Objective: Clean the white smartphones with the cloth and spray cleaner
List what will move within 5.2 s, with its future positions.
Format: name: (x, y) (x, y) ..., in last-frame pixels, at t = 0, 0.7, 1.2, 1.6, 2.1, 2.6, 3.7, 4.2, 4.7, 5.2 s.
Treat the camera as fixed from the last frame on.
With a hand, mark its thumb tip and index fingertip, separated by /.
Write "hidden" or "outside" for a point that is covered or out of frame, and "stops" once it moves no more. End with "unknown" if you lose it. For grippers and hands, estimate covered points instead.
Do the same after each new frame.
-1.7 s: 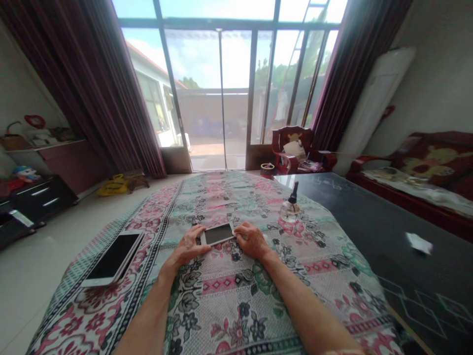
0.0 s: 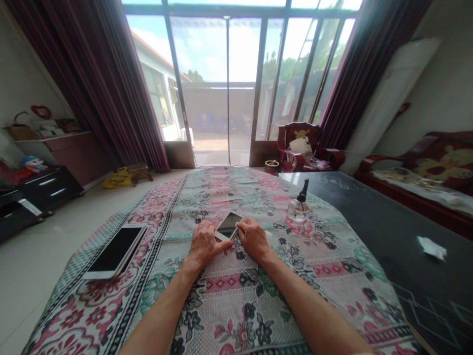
small white smartphone: (228, 226) (229, 226) (230, 232) (234, 237) (234, 237) (237, 239) (239, 239) stops
white cleaning cloth: (268, 236) (267, 235) (270, 233) hidden hidden hidden (281, 226) (287, 233) (285, 234) hidden
left hand: (231, 242)/(218, 233) (228, 241)/(219, 231) (222, 246)/(222, 231) (218, 248)/(216, 237) (220, 248)/(219, 231) (221, 248)/(222, 232) (220, 247)/(222, 232) (221, 247)/(223, 233) (224, 250)/(227, 234) (231, 251)/(229, 237)
right hand: (238, 227)/(236, 229) (237, 228)/(236, 232) (239, 227)/(238, 230) (229, 220)/(226, 223) (221, 225)/(219, 230) (225, 225)/(223, 229) (249, 226)/(250, 232) (255, 226)/(256, 232) (254, 225)/(253, 229) (258, 226)/(257, 230)

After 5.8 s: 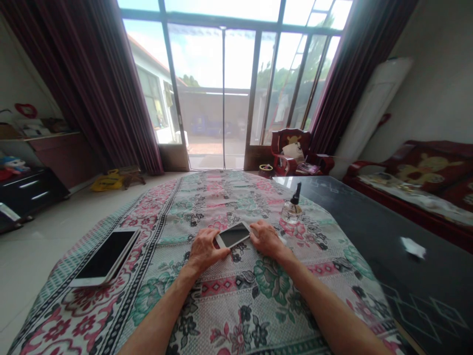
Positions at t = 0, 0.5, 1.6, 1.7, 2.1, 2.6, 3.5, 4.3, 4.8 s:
small white smartphone: (234, 236) (233, 234) (233, 232) (232, 231) (232, 229) (232, 230) (231, 230) (224, 224) (228, 228)
left hand: (225, 248)/(222, 234) (228, 248)/(222, 236) (230, 248)/(223, 248) (231, 248)/(224, 247) (231, 247)/(225, 244) (232, 247)/(225, 244) (231, 246)/(224, 245) (229, 243)/(226, 242) (226, 238)/(234, 216)
right hand: (251, 233)/(250, 231) (250, 231)/(249, 230) (245, 233)/(241, 232) (245, 234)/(240, 234) (242, 218)/(238, 217) (242, 228)/(238, 228) (243, 243)/(239, 236) (241, 229)/(237, 228) (243, 229)/(238, 229)

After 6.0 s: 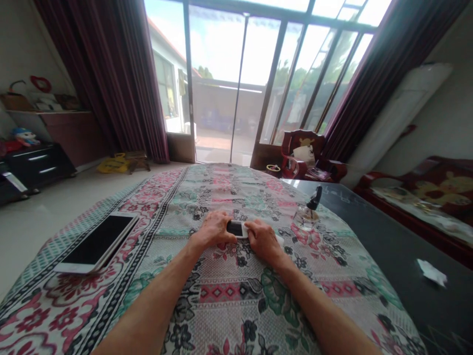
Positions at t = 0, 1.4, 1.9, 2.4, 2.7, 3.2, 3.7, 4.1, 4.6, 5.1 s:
small white smartphone: (234, 228) (229, 225) (233, 226) (232, 223) (233, 220) (233, 225) (226, 229) (222, 233) (231, 224) (234, 214)
white cleaning cloth: (279, 241) (280, 240) hidden hidden hidden hidden (282, 236) (269, 238) (284, 235) hidden
left hand: (236, 241)/(232, 226) (212, 231)/(221, 223) (236, 237)/(242, 221) (235, 233)/(240, 216) (235, 229)/(239, 213) (236, 237)/(243, 219) (214, 218)/(214, 215) (229, 219)/(230, 208) (235, 234)/(239, 211) (236, 229)/(240, 202)
right hand: (250, 229)/(243, 227) (250, 234)/(241, 229) (256, 225)/(249, 219) (253, 225)/(247, 217) (253, 224)/(247, 217) (255, 224)/(248, 216) (252, 227)/(244, 222) (243, 241)/(230, 241) (256, 225)/(248, 221) (252, 222)/(250, 228)

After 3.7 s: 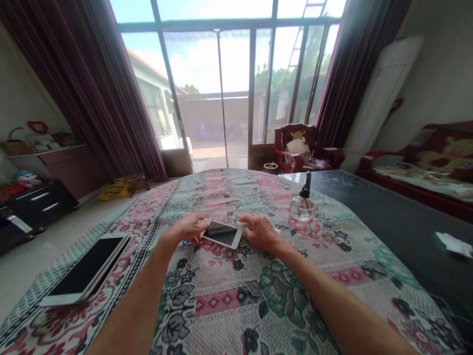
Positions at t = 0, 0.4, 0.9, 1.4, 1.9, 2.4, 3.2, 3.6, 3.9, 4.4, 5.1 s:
small white smartphone: (221, 234) (215, 239) (224, 228) (224, 217) (224, 220) (226, 221) (220, 227) (218, 229) (219, 227) stops
white cleaning cloth: (278, 231) (264, 235) (280, 229) hidden hidden hidden hidden hidden (224, 217) stops
left hand: (207, 225)/(207, 222) (220, 222)/(222, 212) (229, 238)/(231, 212) (227, 231)/(229, 203) (228, 233)/(237, 215) (228, 232)/(236, 216) (217, 239)/(233, 214) (215, 238)/(231, 214) (217, 234)/(228, 212) stops
right hand: (246, 227)/(238, 223) (238, 243)/(224, 245) (250, 225)/(242, 222) (245, 221)/(245, 229) (248, 214)/(241, 212) (239, 216)/(235, 214) (240, 215)/(235, 214) (234, 218)/(227, 216) (231, 220)/(223, 218) stops

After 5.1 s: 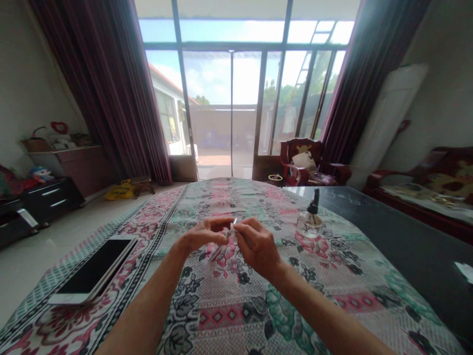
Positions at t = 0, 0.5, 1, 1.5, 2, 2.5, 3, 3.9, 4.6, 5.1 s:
small white smartphone: (226, 235) (231, 237) (228, 235) (226, 231) (228, 233) (230, 236) (226, 230) (227, 233) (219, 222) (220, 223)
white cleaning cloth: (232, 227) (235, 226) (237, 226) (232, 229) hidden hidden hidden hidden hidden (258, 281)
left hand: (227, 243)/(236, 222) (231, 250)/(244, 227) (230, 247)/(241, 226) (228, 242)/(236, 223) unknown
right hand: (239, 233)/(231, 229) (248, 227)/(241, 225) (244, 229)/(236, 228) (239, 233)/(231, 230) (246, 229)/(239, 227) (246, 229)/(240, 227) (240, 232)/(233, 230) (244, 230)/(238, 228) (238, 243)/(231, 245) (238, 249)/(232, 252)

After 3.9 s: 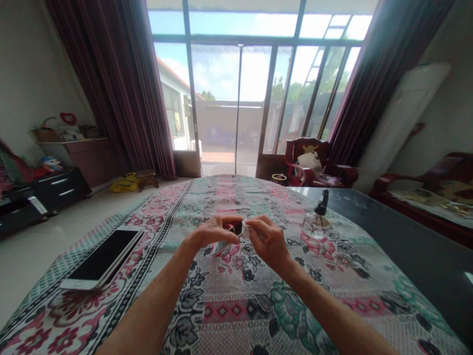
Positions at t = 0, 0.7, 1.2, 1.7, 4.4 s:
small white smartphone: (234, 230) (226, 218) (227, 219) (222, 230) (283, 231)
left hand: (239, 241)/(248, 228) (233, 230)/(240, 215) (235, 231)/(242, 219) (218, 223)/(216, 226) unknown
right hand: (252, 227)/(245, 225) (244, 240)/(238, 242) (244, 246)/(238, 248) (246, 243)/(237, 235) (294, 244)/(290, 232)

